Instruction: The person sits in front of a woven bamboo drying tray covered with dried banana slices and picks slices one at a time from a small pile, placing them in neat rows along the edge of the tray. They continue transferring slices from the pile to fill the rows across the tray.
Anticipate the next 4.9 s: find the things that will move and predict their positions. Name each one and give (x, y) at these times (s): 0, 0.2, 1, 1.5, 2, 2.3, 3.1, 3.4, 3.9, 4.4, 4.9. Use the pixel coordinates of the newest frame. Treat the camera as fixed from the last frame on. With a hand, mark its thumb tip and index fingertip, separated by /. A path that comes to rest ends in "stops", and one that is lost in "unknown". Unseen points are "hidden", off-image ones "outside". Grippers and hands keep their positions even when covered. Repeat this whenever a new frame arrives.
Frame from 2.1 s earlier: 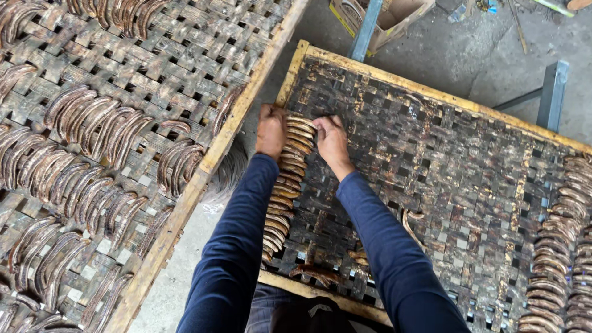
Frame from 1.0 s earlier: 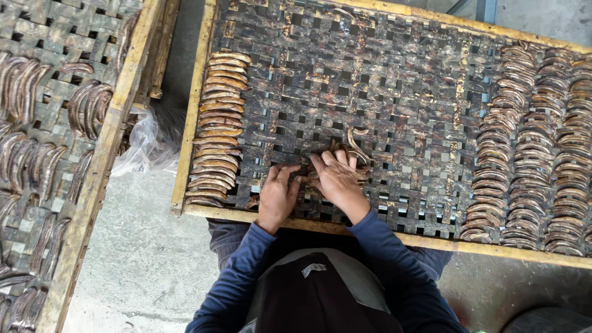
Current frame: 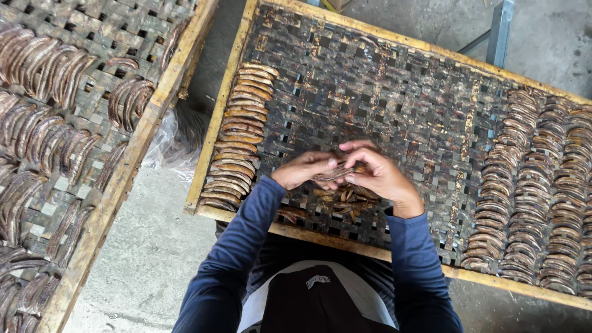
bunch of dried banana slices: (333, 172) (321, 150) (279, 121) (270, 108) (240, 62) (241, 34) (247, 39) (236, 42) (251, 42) (253, 38) (258, 38)
left hand: (334, 161)/(342, 165) (314, 151)/(324, 150) (286, 128)/(285, 117) (282, 127)/(276, 107) (257, 73)/(246, 60) (251, 43)/(240, 31) (253, 45)/(244, 33) (241, 47)/(231, 41) (254, 51)/(255, 43) (253, 40)/(248, 32) (260, 41)/(255, 35)
right hand: (349, 177)/(349, 168) (328, 153)/(327, 135) (295, 123)/(291, 113) (293, 119)/(293, 113) (284, 75)/(286, 68) (273, 57)/(276, 51) (282, 63)/(283, 60) (285, 68)/(285, 64) (262, 53)/(260, 37) (274, 43)/(274, 37) (284, 52)/(277, 40)

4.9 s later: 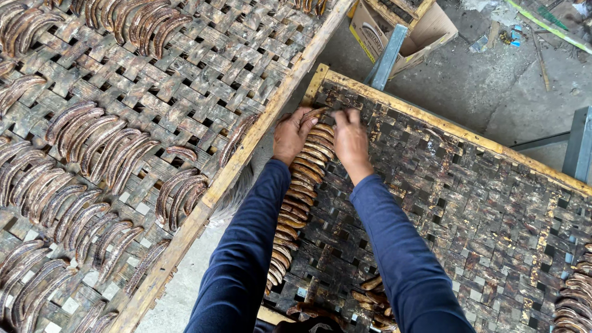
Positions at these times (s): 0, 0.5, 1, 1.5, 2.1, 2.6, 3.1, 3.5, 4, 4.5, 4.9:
bunch of dried banana slices: (317, 115) (317, 115) (321, 115) (325, 114) (324, 115) (329, 112) stops
short brown banana slice: hidden hidden hidden hidden hidden hidden (415, 276) (393, 258) (375, 264) (349, 234) (357, 187)
left hand: (318, 118)/(314, 109) (304, 110)/(302, 103) (311, 115)/(311, 107) (310, 117)/(310, 110) (314, 118)/(313, 112) (304, 108)/(307, 108) (341, 288)/(342, 274) (327, 302)/(329, 291) (383, 275)/(377, 232) (344, 231)/(337, 223) (285, 249)/(277, 237)
right hand: (339, 126)/(334, 113) (329, 118)/(329, 109) (337, 114)/(340, 104) (338, 108)/(334, 102) (345, 116)/(334, 108) (423, 237)/(420, 228) (421, 292)/(427, 274) (382, 256)/(383, 249) (381, 272)/(383, 259) (358, 244)/(358, 233) (366, 182)/(364, 175)

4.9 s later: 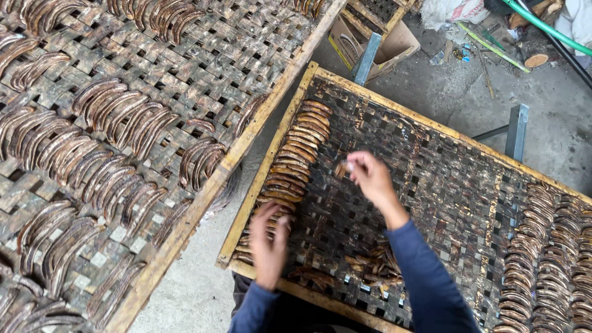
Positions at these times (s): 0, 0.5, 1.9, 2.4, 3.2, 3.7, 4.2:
short brown banana slice: (342, 169) (313, 93) (316, 96) (327, 91) stops
curved tan banana slice: hidden hidden hidden (397, 254) (391, 250) (399, 228) (321, 76)
left hand: (283, 223)/(275, 212) (255, 267)/(240, 261) (258, 262)/(249, 253) (251, 258)/(243, 249) (249, 248)/(247, 241) (257, 255)/(253, 249) (264, 261)/(262, 253)
right hand: (350, 165)/(348, 159) (322, 87)/(325, 83) (324, 96)/(312, 87) (423, 232)/(419, 227) (387, 254)/(390, 247) (405, 219)/(408, 210) (328, 70)/(331, 65)

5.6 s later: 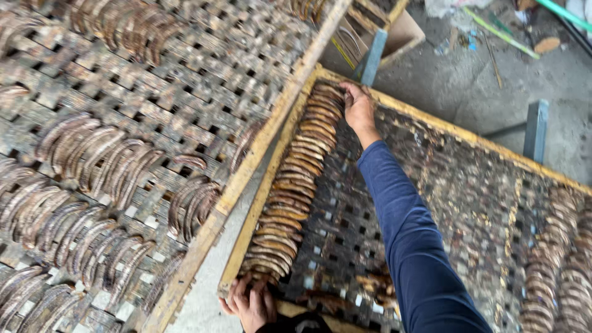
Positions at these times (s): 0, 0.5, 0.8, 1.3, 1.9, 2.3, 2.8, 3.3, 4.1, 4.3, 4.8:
small orange banana slice: hidden hidden (397, 274) (402, 265) (381, 172) (326, 78) (344, 94) (354, 92) (366, 99) (366, 99) hidden
left hand: (266, 286)/(264, 278) (256, 280)/(257, 271) (251, 274)/(253, 266) (250, 271)/(253, 261) (264, 279)/(262, 270) (269, 280)/(267, 273) (267, 282)/(268, 277) (265, 285)/(266, 276) (263, 283)/(262, 274) (260, 279)/(260, 270) (267, 265)/(263, 257)
right hand: (345, 86)/(338, 76) (418, 266)/(410, 251) (404, 284)/(396, 267) (405, 270)/(406, 266) (382, 160)/(386, 152) (331, 64)/(338, 57) (349, 80)/(350, 78) (363, 81)/(362, 78) (374, 103)/(376, 98) (378, 199)/(375, 189) (332, 295)/(334, 275)

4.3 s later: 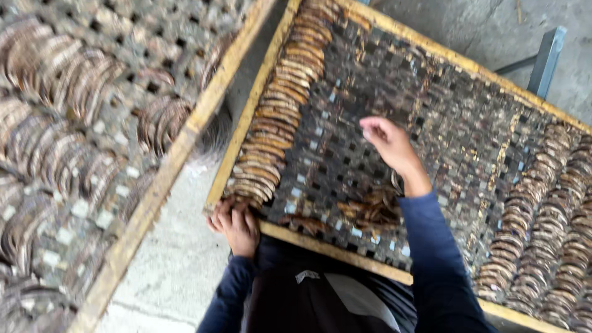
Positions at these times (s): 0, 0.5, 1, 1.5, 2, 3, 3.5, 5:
dark reddish banana slices: (303, 223) (301, 220) (293, 220) (278, 216) (281, 216) (280, 220) (279, 224) (293, 246)
left hand: (247, 209)/(246, 201) (252, 196)/(248, 189) (283, 203)/(283, 195) (255, 195)/(255, 188) (265, 202)/(259, 197) (262, 196)/(260, 190) (263, 193)/(264, 186) (314, 215)/(318, 209)
right hand: (364, 133)/(361, 123) (314, 224)/(316, 206) (299, 212)/(298, 201) (283, 205)/(284, 195) (288, 196)/(290, 185) (284, 189)/(287, 174) (281, 183)/(280, 176) (357, 209)/(359, 202)

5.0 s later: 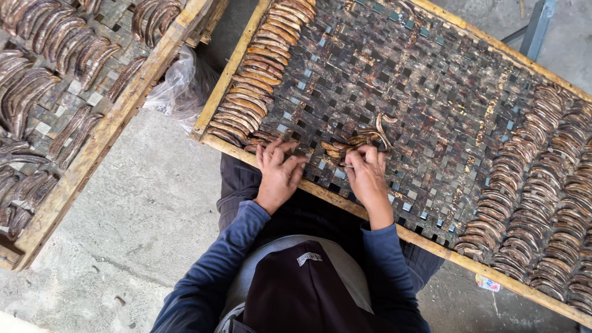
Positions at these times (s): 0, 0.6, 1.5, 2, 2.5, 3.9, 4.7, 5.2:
reddish brown banana slice: (350, 151) (281, 138) (277, 136) (273, 133) stops
curved golden banana slice: hidden hidden (357, 156) (355, 156) (292, 128) (279, 129) stops
tan banana slice: hidden hidden hidden hidden (359, 143) (349, 144) (285, 126) (284, 125)
left hand: (302, 167)/(306, 160) (266, 132)/(270, 123) (261, 131)/(261, 124) (282, 150)/(283, 142) (292, 138)/(290, 120) (316, 153)/(314, 137) (272, 123)/(275, 116) (217, 126)/(216, 122)
right hand: (347, 168)/(349, 160) (290, 152)/(288, 142) (301, 151)/(300, 147) (359, 155)/(363, 149) (311, 134)/(312, 130) (360, 135)/(364, 126) (298, 135)/(298, 131) (364, 142)/(365, 137)

